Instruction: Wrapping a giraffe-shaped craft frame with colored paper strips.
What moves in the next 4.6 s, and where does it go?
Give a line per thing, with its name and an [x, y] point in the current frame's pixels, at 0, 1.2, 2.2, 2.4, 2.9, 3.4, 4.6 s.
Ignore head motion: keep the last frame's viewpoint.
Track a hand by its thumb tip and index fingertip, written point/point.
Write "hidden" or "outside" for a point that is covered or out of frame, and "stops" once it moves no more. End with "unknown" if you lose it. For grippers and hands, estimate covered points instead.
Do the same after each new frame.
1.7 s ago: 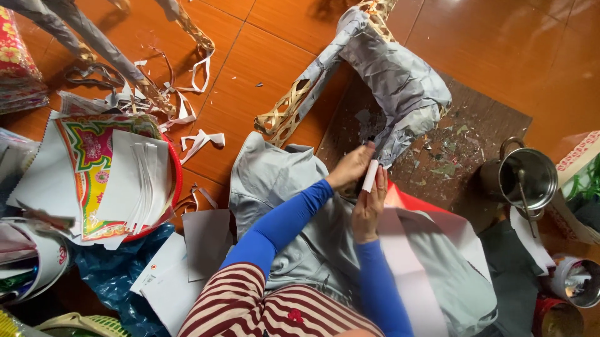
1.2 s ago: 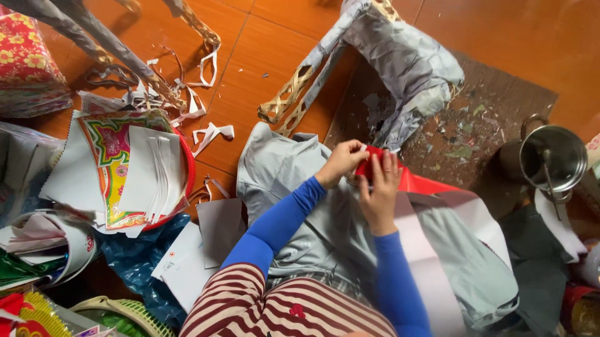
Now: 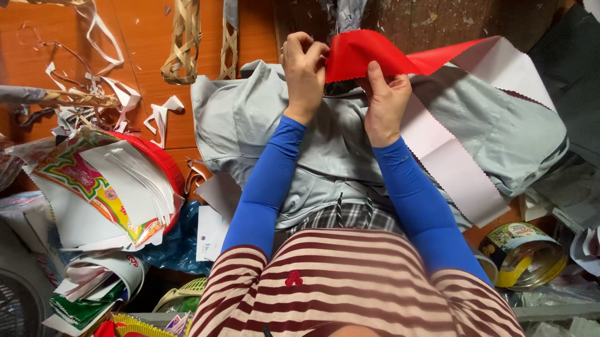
paper-covered bamboo giraffe frame: [349, 17] [352, 17] [361, 10] [356, 11] [359, 11] [340, 41] outside
red paper strip with white back: [427, 61] [442, 61] [432, 38] [429, 58] [354, 58] [377, 5] [428, 36]
left hand: [323, 61]/[323, 49] [361, 68]/[351, 47] [361, 73]/[357, 55] [354, 61]/[351, 45] [313, 44]/[261, 17] [406, 36]/outside [347, 63]/[337, 36]
right hand: [374, 63]/[376, 51] [376, 66]/[372, 66] [344, 45]/[348, 41] [341, 43]/[339, 58] [343, 40]/[334, 21] [364, 54]/[379, 25] [401, 63]/[401, 47]

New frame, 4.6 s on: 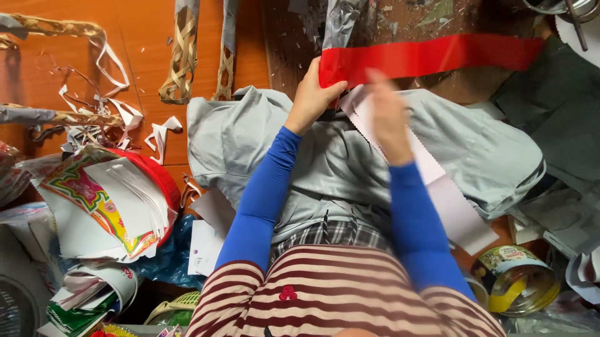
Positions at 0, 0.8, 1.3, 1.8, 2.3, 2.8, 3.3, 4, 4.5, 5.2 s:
paper-covered bamboo giraffe frame: [339, 23] [347, 22] [343, 15] [325, 23] [342, 14] [346, 17] [347, 18] [340, 11] outside outside
red paper strip with white back: [417, 58] [312, 66] [344, 46] [352, 45] [396, 68] [334, 74] [320, 65] [314, 62] [385, 28] [355, 45]
left hand: [341, 82]/[331, 57] [303, 50]/[250, 21] [387, 67]/[408, 26] [339, 71]/[321, 44] [346, 83]/[320, 50] [354, 93]/[322, 45] [299, 2]/outside [286, 34]/[277, 22] [335, 34]/outside [339, 58]/[307, 20]
right hand: [392, 82]/[393, 67] [341, 42]/[317, 43] [352, 61]/[351, 54] [350, 58]/[348, 49] [474, 79]/[493, 65] [341, 30]/[323, 45] [334, 47]/[321, 42] [334, 59]/[334, 41] [358, 41]/[350, 52] [411, 34]/[414, 29]

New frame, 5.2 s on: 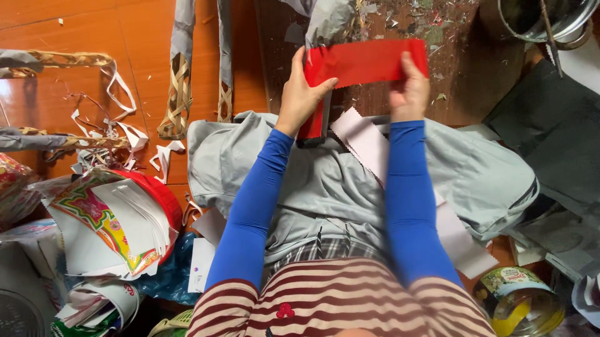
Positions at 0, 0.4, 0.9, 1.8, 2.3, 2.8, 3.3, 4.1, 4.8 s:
paper-covered bamboo giraffe frame: [328, 21] [328, 24] [327, 27] [307, 1] outside outside outside outside outside
red paper strip with white back: [352, 66] [337, 63] [324, 77] [335, 40] [326, 50] [326, 52] [327, 49] [333, 49] [323, 54]
left hand: [336, 80]/[304, 45] [334, 79]/[304, 45] [343, 91]/[305, 45] [350, 77]/[347, 25] [332, 79]/[327, 61] [335, 77]/[329, 61] [337, 77]/[326, 57] [338, 94]/[336, 81] [176, 137]/[174, 126]
right hand: [406, 53]/[409, 47] [354, 69]/[355, 66] [339, 20]/[321, 22] outside/[369, 4] outside/[363, 6] outside outside outside [352, 75]/[354, 59]

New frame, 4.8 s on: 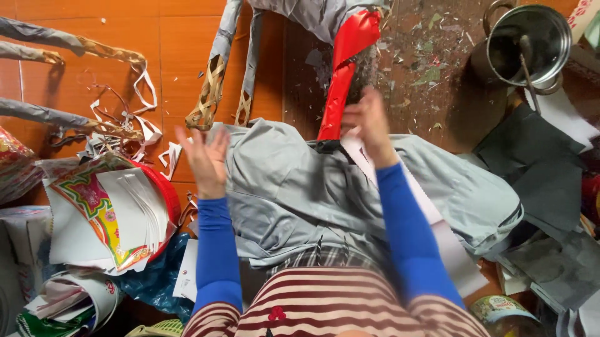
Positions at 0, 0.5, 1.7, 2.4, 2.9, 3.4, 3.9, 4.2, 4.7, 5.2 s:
paper-covered bamboo giraffe frame: [309, 14] [364, 65] [324, 43] [287, 99] stops
red paper strip with white back: [342, 75] [373, 61] [423, 103] [421, 88] stops
black paper sheet: [548, 197] [548, 197] [548, 197] [548, 197] [548, 197] [518, 206] [457, 193] [345, 181] [326, 174] [328, 200]
left hand: [199, 128]/[197, 119] [212, 36]/[204, 8] [273, 157]/[264, 139] [309, 249]/[308, 249] [285, 196]/[291, 192] [289, 199]/[295, 194] [327, 216]/[336, 199] [312, 193]/[322, 182] [293, 192]/[302, 184] [267, 192]/[300, 194]
right hand: [366, 95]/[368, 84] [387, 59]/[385, 48] [410, 127]/[399, 135] [385, 175]/[392, 176] [543, 248]/[545, 247] [522, 235]/[522, 240] [380, 231]/[384, 225] outside outside [344, 207]/[339, 190]

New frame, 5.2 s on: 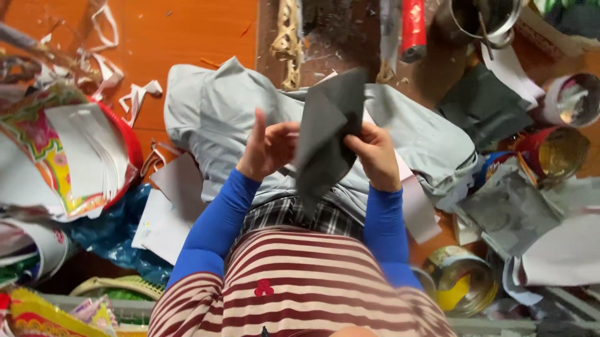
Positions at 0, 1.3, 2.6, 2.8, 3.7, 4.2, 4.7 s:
paper-covered bamboo giraffe frame: [289, 28] [289, 28] [289, 28] [289, 28] [289, 28] [310, 10] [309, 20]
black paper sheet: [330, 136] [302, 114] [320, 108] [314, 108] [278, 41] [299, 39] [310, 54]
dark gray-black paper piece: hidden [500, 168] [487, 133] stops
left hand: [276, 118]/[306, 124] [289, 127]/[284, 120] [294, 115]/[301, 110] [280, 114]/[288, 113] [268, 63]/[291, 62] [300, 69]/[298, 64] [305, 48]/[294, 42]
right hand: [347, 137]/[342, 124] [517, 165]/[516, 165] [364, 127]/[361, 107] [331, 123]/[330, 109] [315, 81]/[312, 66] [314, 52]/[319, 51] [312, 49]/[320, 51]

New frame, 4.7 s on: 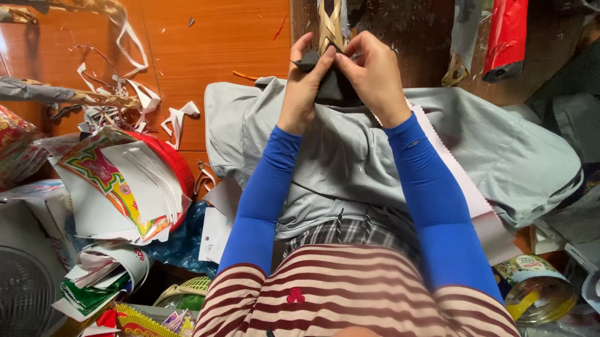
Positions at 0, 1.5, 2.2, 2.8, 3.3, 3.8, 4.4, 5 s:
paper-covered bamboo giraffe frame: [330, 28] [319, 28] [318, 28] outside outside outside outside outside
red paper strip with white back: [459, 183] [459, 183] [459, 183] [446, 159] outside [570, 12] [453, 94] [400, 66]
black paper sheet: [333, 82] [315, 75] [313, 69] [308, 71] [302, 66] [312, 65] [335, 66] [324, 89]
left hand: [327, 52]/[313, 34] [330, 49]/[328, 30] [332, 51]/[326, 29] [324, 56]/[318, 28] [317, 58]/[314, 30] [328, 54]/[322, 22] [339, 28]/[347, 25] [297, 39]/[311, 41]
right hand: [337, 55]/[348, 54] [332, 74]/[334, 56] [376, 87]/[379, 72] [467, 128]/[470, 118] outside outside [350, 77]/[346, 38] [332, 82]/[315, 49]

